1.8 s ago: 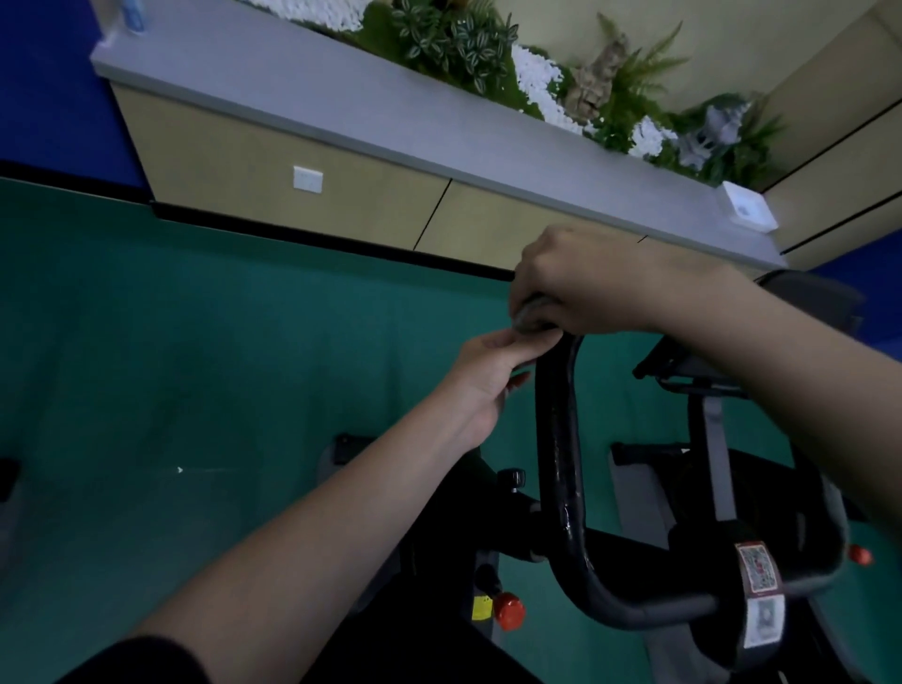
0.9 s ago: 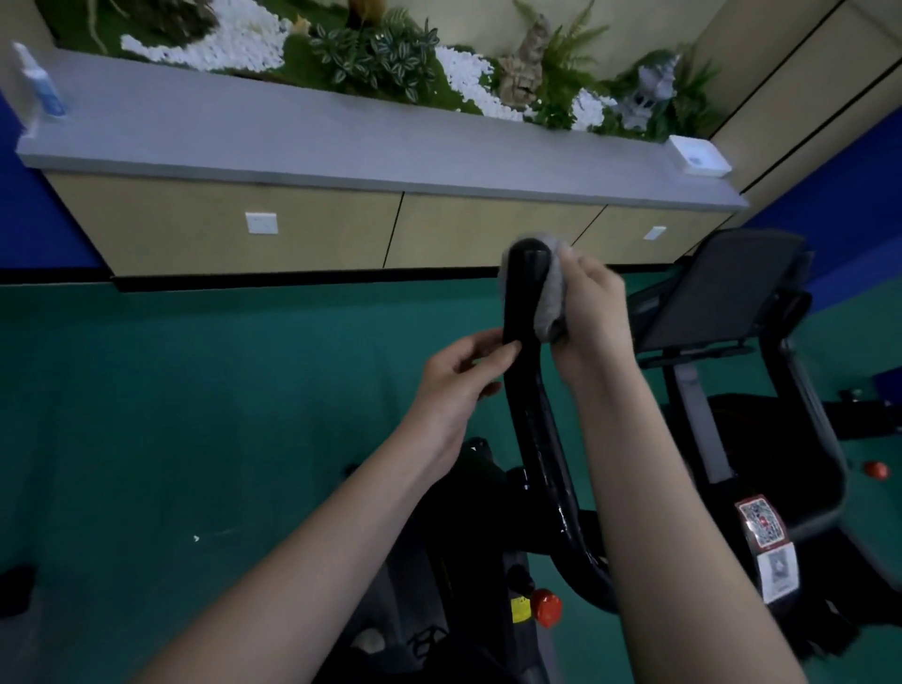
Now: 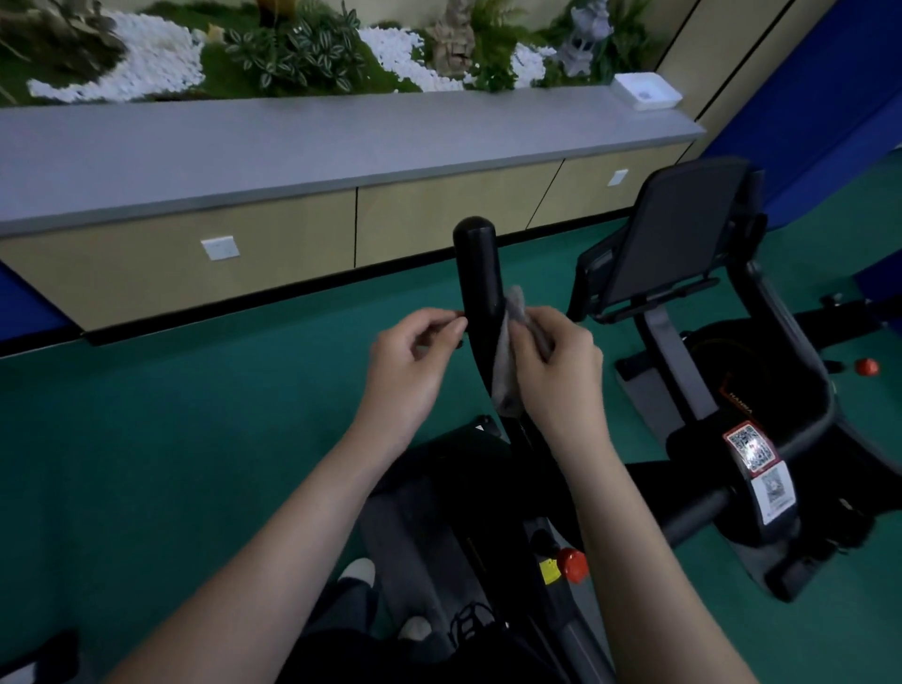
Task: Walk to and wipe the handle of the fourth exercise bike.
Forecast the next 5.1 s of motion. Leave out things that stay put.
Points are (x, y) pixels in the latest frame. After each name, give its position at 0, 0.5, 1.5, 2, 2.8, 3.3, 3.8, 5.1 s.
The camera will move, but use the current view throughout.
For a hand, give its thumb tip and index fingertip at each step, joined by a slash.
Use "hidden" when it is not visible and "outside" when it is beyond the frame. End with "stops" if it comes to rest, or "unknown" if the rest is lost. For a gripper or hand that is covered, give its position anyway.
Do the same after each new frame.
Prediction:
gray cleaning cloth: (512, 350) (531, 385) (537, 386) (532, 410) (506, 416) (518, 446) (539, 459) (568, 442)
left hand: (458, 323)/(465, 321) (502, 285)/(506, 270) (520, 307)/(503, 309) (513, 300)/(496, 305) (516, 307)/(499, 304) (517, 309)/(498, 304) (530, 327)/(502, 311) (516, 315)/(497, 322)
right hand: (519, 321)/(506, 326) (534, 358)/(530, 343) (520, 342)/(506, 359) (531, 382)/(524, 381) (480, 404)/(476, 396) (501, 447)/(492, 439) (531, 466)/(518, 454) (535, 401)/(531, 425)

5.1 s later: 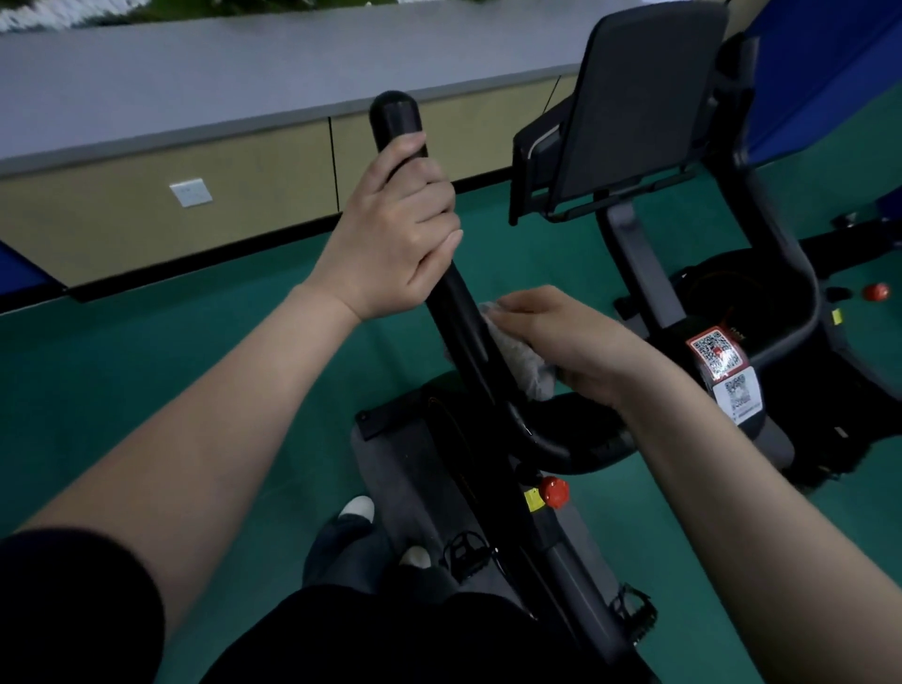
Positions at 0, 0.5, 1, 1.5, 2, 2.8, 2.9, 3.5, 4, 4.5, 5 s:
gray cleaning cloth: (520, 355) (497, 355) (522, 380) (535, 419) (541, 395) (563, 477) (557, 480) (439, 408) (436, 408) (438, 402) (479, 461)
left hand: (453, 212)/(439, 227) (450, 211)/(437, 222) (458, 217)/(444, 231) (492, 265)/(480, 272) (495, 298)/(473, 312) (491, 298)/(472, 315) (492, 297)/(473, 314) (492, 297)/(471, 311) (492, 294)/(472, 309) (493, 296)/(474, 308) (515, 341)/(514, 337)
right hand: (483, 313)/(482, 341) (490, 304)/(492, 311) (519, 380)/(526, 374) (531, 411)/(544, 409) (529, 359)/(528, 367) (593, 496)/(602, 490) (583, 496)/(592, 491) (475, 417)/(480, 394) (454, 397)/(471, 384) (451, 390)/(476, 382) (501, 445)/(522, 436)

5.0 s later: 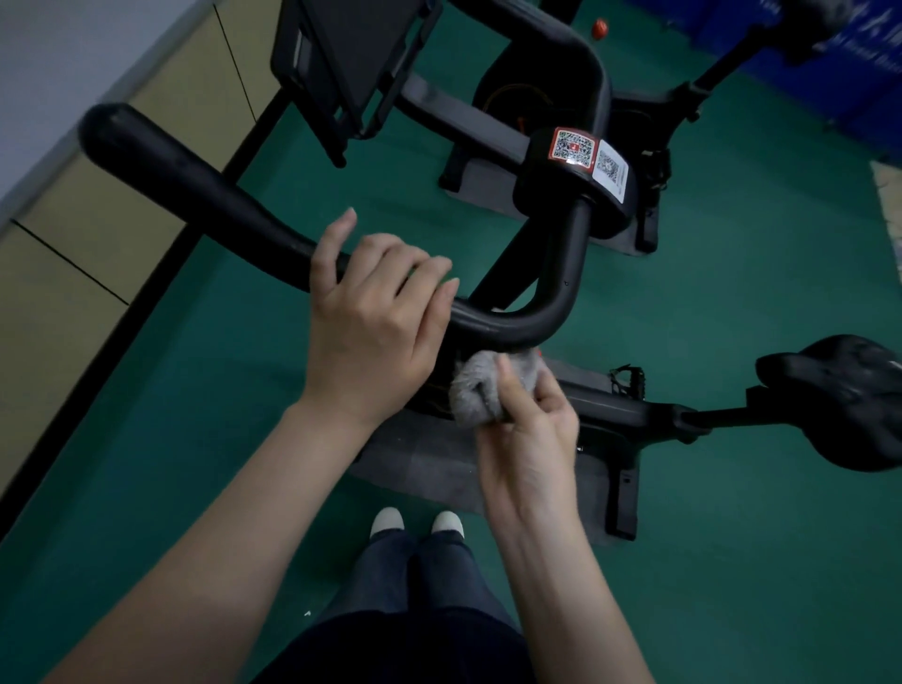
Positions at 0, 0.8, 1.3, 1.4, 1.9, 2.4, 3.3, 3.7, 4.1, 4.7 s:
gray cleaning cloth: (489, 384) (509, 310) (525, 286) (513, 294) (520, 288) (538, 265) (598, 239) (590, 276) (543, 334) (627, 280)
left hand: (438, 266)/(428, 266) (433, 265)/(423, 287) (430, 266)/(422, 290) (430, 266)/(421, 290) (430, 263)/(420, 288) (477, 267)/(455, 308) (539, 276)/(498, 314) stops
right hand: (497, 356)/(499, 336) (529, 332)/(514, 303) (538, 293)/(514, 281) (525, 288)/(495, 286) (518, 287)/(487, 303) (559, 268)/(529, 256) (606, 251)/(609, 235) (598, 279)/(599, 269) (541, 300)/(531, 285) (627, 279)/(634, 263)

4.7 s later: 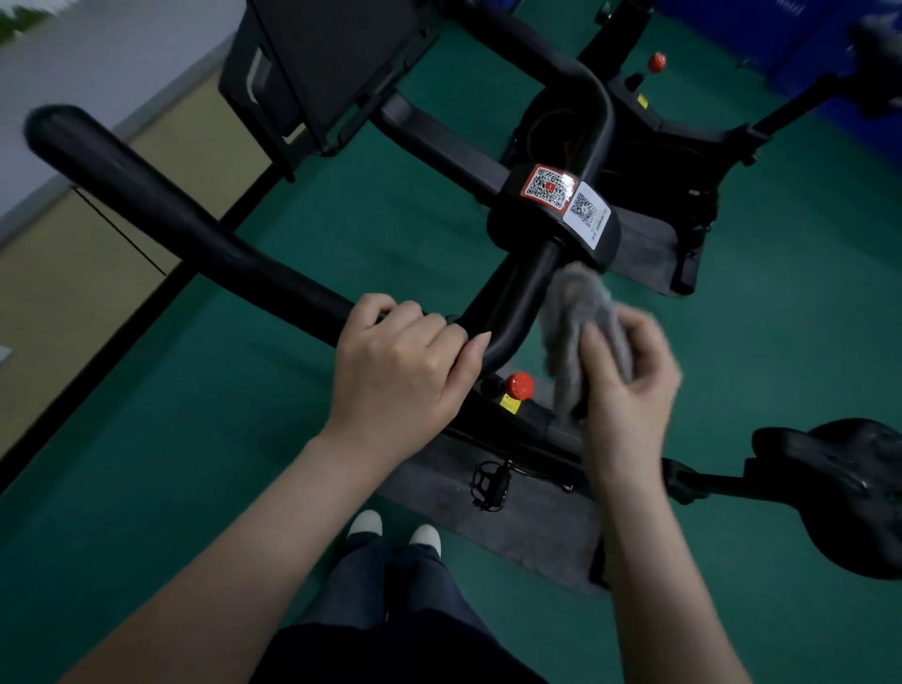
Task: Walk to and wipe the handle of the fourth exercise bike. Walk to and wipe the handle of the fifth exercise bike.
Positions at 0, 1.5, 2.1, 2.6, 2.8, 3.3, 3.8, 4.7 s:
gray cleaning cloth: (578, 331) (516, 312) (337, 323) outside outside outside hidden hidden
left hand: (474, 318)/(440, 349) (431, 321)/(414, 321) (219, 390)/(207, 361) outside outside outside outside unknown
right hand: (580, 330)/(583, 315) (517, 301)/(497, 287) (346, 304)/(305, 296) outside outside outside unknown

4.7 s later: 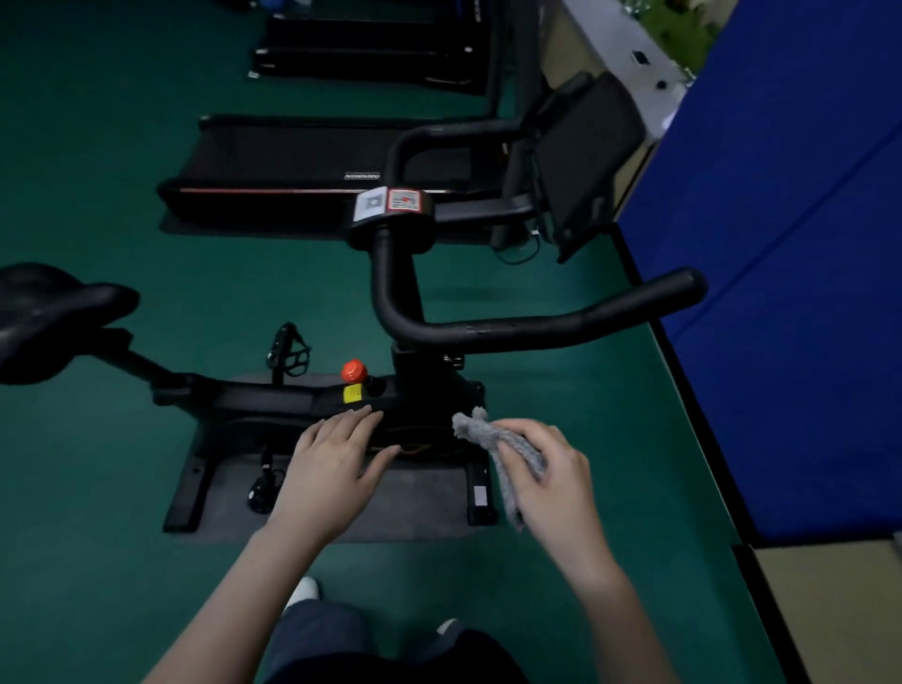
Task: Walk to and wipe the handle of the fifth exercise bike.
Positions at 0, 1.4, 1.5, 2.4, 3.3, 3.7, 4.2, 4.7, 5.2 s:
gray cleaning cloth: (500, 451) (299, 264) (323, 250) (391, 257) (371, 233) (375, 240) (377, 247) (306, 268) (351, 269)
left hand: (394, 446)/(380, 408) (268, 286)/(281, 260) (291, 282)/(302, 253) (373, 228)/(399, 200) (362, 205)/(388, 200) (363, 208)/(389, 202) stops
right hand: (499, 445)/(487, 430) (306, 267)/(292, 241) (328, 255)/(317, 228) (394, 250)/(394, 244) (363, 247)/(373, 226) (364, 258)/(374, 237) (368, 242)/(380, 245) (312, 256)/(325, 262) (355, 253)/(373, 256)

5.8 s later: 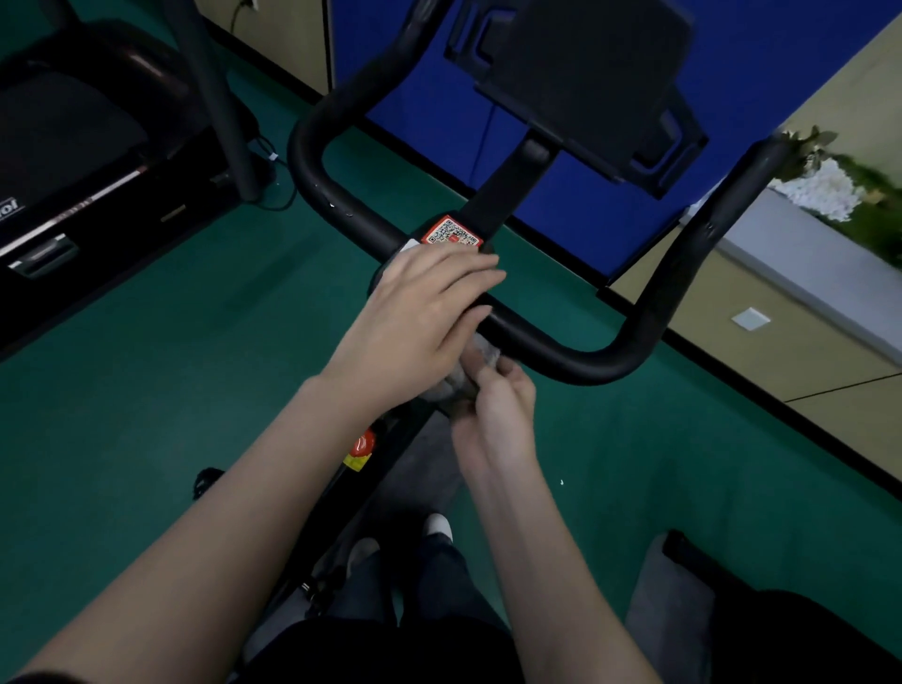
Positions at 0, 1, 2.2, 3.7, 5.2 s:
gray cleaning cloth: (465, 371) (538, 346) (605, 342) (654, 366) (574, 402)
left hand: (484, 304)/(493, 272) (508, 332)/(498, 294) (540, 326)/(505, 295) (593, 340)/(555, 350) (594, 341)/(561, 345)
right hand: (458, 343)/(459, 329) (526, 373)/(532, 340) (579, 338)/(566, 338) (664, 366)/(669, 351) (565, 400)/(570, 360)

